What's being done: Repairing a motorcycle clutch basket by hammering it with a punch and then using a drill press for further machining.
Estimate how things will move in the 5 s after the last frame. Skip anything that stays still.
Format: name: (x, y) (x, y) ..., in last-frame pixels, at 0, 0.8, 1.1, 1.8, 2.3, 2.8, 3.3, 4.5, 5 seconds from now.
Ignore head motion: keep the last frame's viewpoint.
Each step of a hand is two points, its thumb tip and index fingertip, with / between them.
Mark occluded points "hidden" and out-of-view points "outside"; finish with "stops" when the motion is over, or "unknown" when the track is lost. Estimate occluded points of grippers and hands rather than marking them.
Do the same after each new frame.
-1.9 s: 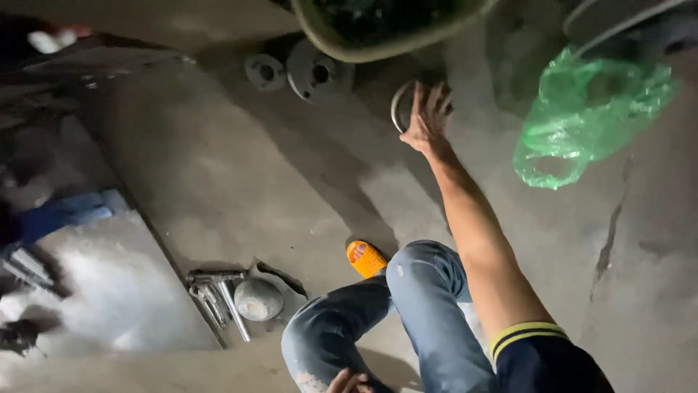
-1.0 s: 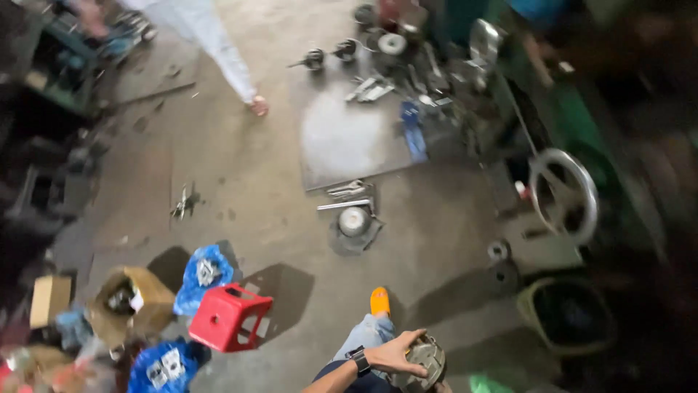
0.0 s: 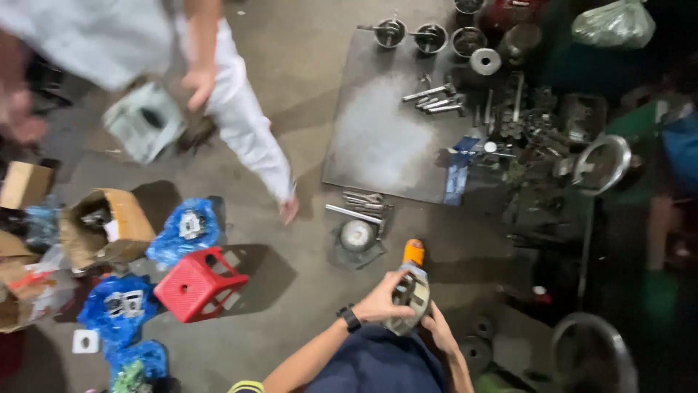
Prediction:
round metal clutch basket: (408, 302) (403, 119) (375, 100) (382, 80) stops
small steel hammer: (449, 107) (449, 107) (449, 107) (449, 107) (449, 107) (449, 107) (449, 107) (453, 121) (409, 105)
left hand: (412, 310)/(409, 267) (404, 98)/(397, 82) (344, 80)/(336, 78) (337, 97)/(341, 98) (377, 101)/(380, 105) (340, 120)/(343, 122) (375, 102)/(378, 107) (365, 73)/(366, 71) (376, 71)/(378, 70)
right hand: (421, 312)/(417, 290) (404, 103)/(407, 100) (368, 91)/(386, 83) (384, 78)/(382, 71) (504, 117)/(502, 118) (504, 169)/(506, 172) (520, 149)/(525, 152) (459, 117)/(465, 121) (409, 113)/(411, 114)

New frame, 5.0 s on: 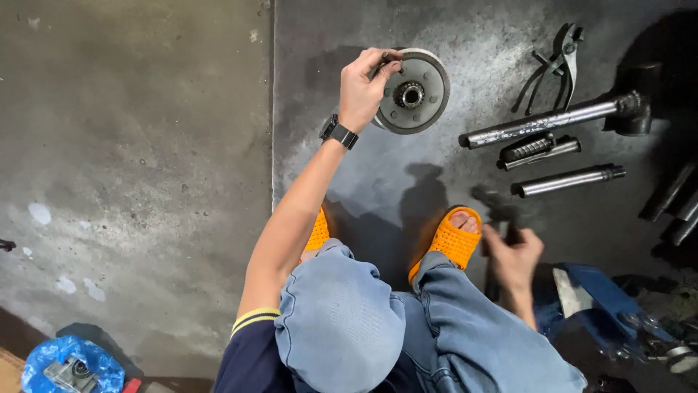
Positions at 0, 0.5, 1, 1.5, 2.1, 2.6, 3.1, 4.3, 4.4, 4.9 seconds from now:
small steel hammer: (502, 235) (458, 212) (455, 210) (454, 145) (437, 99) (473, 127) (468, 128) (485, 142) (472, 143) (465, 89)
thin metal punch: (385, 62) (389, 62) (389, 64) (400, 71) (388, 72) (389, 67) (392, 66) (354, 69) (359, 70) (337, 113)
left hand: (395, 64)/(402, 61) (401, 63)/(406, 62) (402, 63)/(405, 63) (400, 75)/(408, 68) (393, 71)/(401, 63) (398, 68)/(402, 62) (401, 68)/(405, 61) (368, 66)/(374, 59) (370, 70)/(375, 71) (351, 109)/(356, 103)
right hand: (489, 224)/(494, 228) (445, 223)/(450, 218) (444, 221)/(448, 214) (443, 156)/(451, 122) (426, 113)/(430, 95) (457, 135)/(460, 151) (453, 138)/(457, 152) (449, 134)/(464, 116) (440, 140)/(448, 127) (439, 99)/(442, 93)

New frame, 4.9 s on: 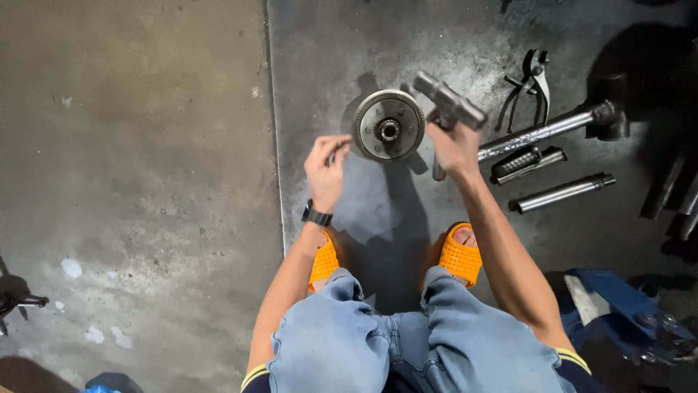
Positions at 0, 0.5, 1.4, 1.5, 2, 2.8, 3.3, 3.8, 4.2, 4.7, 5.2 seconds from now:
small steel hammer: (447, 118) (456, 213) (438, 215) (437, 214) (410, 134) (449, 156) (442, 161) (425, 147) (404, 147) (452, 165) (459, 128)
thin metal punch: (337, 150) (362, 107) (365, 107) (367, 107) (370, 113) (367, 111) (368, 111) (381, 120) (377, 121) (339, 123) (341, 153)
left hand: (349, 145)/(352, 139) (368, 106)/(372, 96) (375, 104)/(377, 99) (376, 104)/(378, 99) (378, 111)/(380, 106) (375, 109)/(376, 101) (377, 109)/(377, 101) (383, 115)/(385, 110) (379, 117)/(381, 110) (350, 118)/(352, 117) (351, 148)/(350, 141)
right hand: (426, 128)/(428, 122) (430, 211)/(431, 216) (426, 221)/(425, 210) (427, 218)/(433, 208) (394, 139)/(398, 105) (438, 160)/(442, 168) (429, 162)/(437, 177) (420, 150)/(420, 140) (403, 153)/(394, 125) (423, 163)/(430, 153) (437, 137)/(433, 131)

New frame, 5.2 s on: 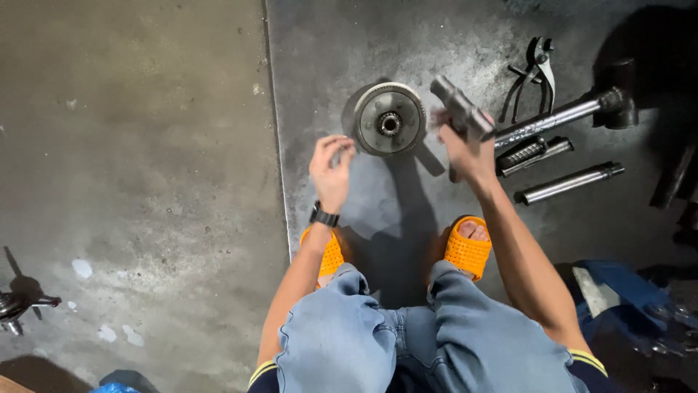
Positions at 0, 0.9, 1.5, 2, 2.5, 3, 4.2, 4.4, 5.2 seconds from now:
small steel hammer: (460, 122) (446, 210) (440, 210) (450, 177) (399, 129) (442, 163) (430, 159) (420, 134) (414, 135)
thin metal punch: (342, 151) (358, 101) (359, 101) (369, 103) (372, 107) (362, 105) (375, 109) stops
left hand: (352, 145)/(351, 138) (370, 98)/(371, 93) (370, 97)/(371, 91) (378, 100)/(377, 93) (377, 108)/(380, 101) (370, 101)/(374, 96) (380, 108)/(381, 101) stops
right hand: (438, 132)/(434, 126) (431, 216)/(430, 212) (429, 218)/(430, 215) (436, 184)/(448, 166) (390, 130)/(392, 98) (433, 166)/(434, 178) (423, 164)/(424, 169) (411, 137)/(415, 137) (410, 141)/(413, 114)

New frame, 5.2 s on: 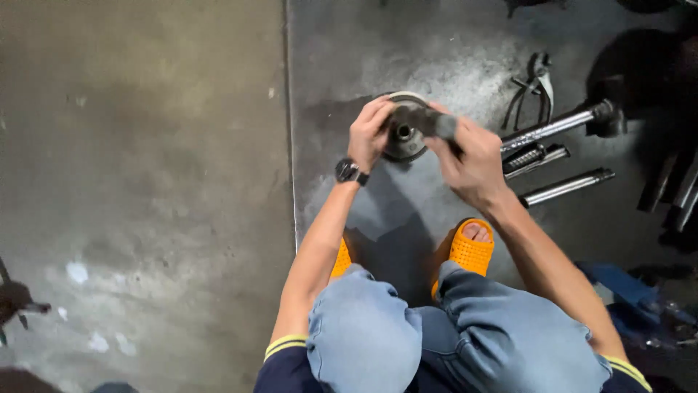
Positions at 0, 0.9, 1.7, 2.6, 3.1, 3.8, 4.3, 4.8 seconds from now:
small steel hammer: (436, 130) (450, 113) (447, 207) (447, 195) (409, 153) (425, 208) (426, 202) (447, 123)
thin metal punch: (392, 111) (360, 169) (367, 111) (378, 115) (376, 118) (369, 113) (381, 113) (384, 114)
left hand: (392, 112)/(396, 106) (364, 160)/(367, 159) (373, 107)/(378, 102) (380, 112)/(382, 104) (380, 122)/(385, 113) (375, 112)/(379, 107) (382, 111)/(385, 105) (382, 114)/(386, 109)
right hand: (432, 136)/(436, 110) (427, 119)/(434, 107) (439, 214)/(434, 208) (435, 204)/(446, 187) (416, 152)/(404, 128) (420, 212)/(417, 202) (423, 207)/(418, 195) (435, 130)/(437, 118)

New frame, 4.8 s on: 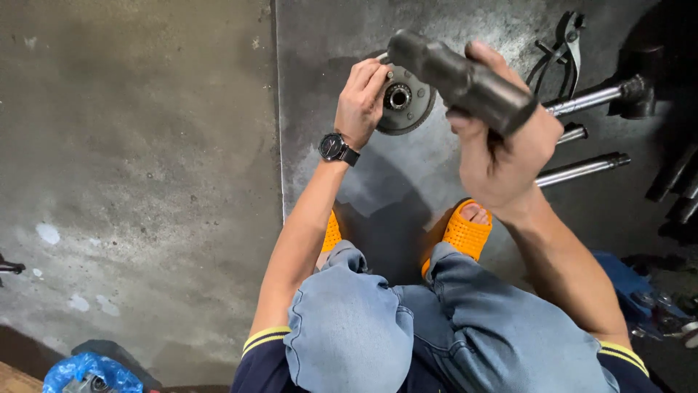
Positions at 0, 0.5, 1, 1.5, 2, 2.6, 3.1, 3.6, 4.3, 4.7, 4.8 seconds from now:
round metal clutch basket: (398, 96) (398, 96) (399, 84) (412, 82) stops
small steel hammer: (469, 93) (501, 122) (463, 87) (460, 183) (435, 197) (432, 196) (441, 112) (446, 125) (437, 178) (438, 166) (439, 154)
thin metal punch: (387, 76) (342, 79) (356, 135) (369, 74) (373, 71) (374, 69) (392, 83) (380, 76) (379, 74) (392, 82) (393, 84)
left hand: (385, 77)/(390, 70) (351, 82)/(359, 75) (361, 129)/(363, 127) (377, 70)/(383, 62) (382, 67)/(386, 61) (382, 68)/(386, 61) (380, 82)/(395, 70) (384, 78)/(388, 67) (385, 71)/(388, 61) (390, 77)/(396, 67) (391, 81)/(397, 70)
right hand: (453, 102)/(456, 86) (456, 117)/(468, 120) (442, 95)/(445, 87) (439, 185)/(441, 187) (424, 204)/(430, 200) (424, 203)/(429, 201) (432, 125)/(445, 90) (432, 134)/(436, 107) (428, 183)/(430, 167) (428, 170)/(432, 150) (425, 158)/(432, 133)

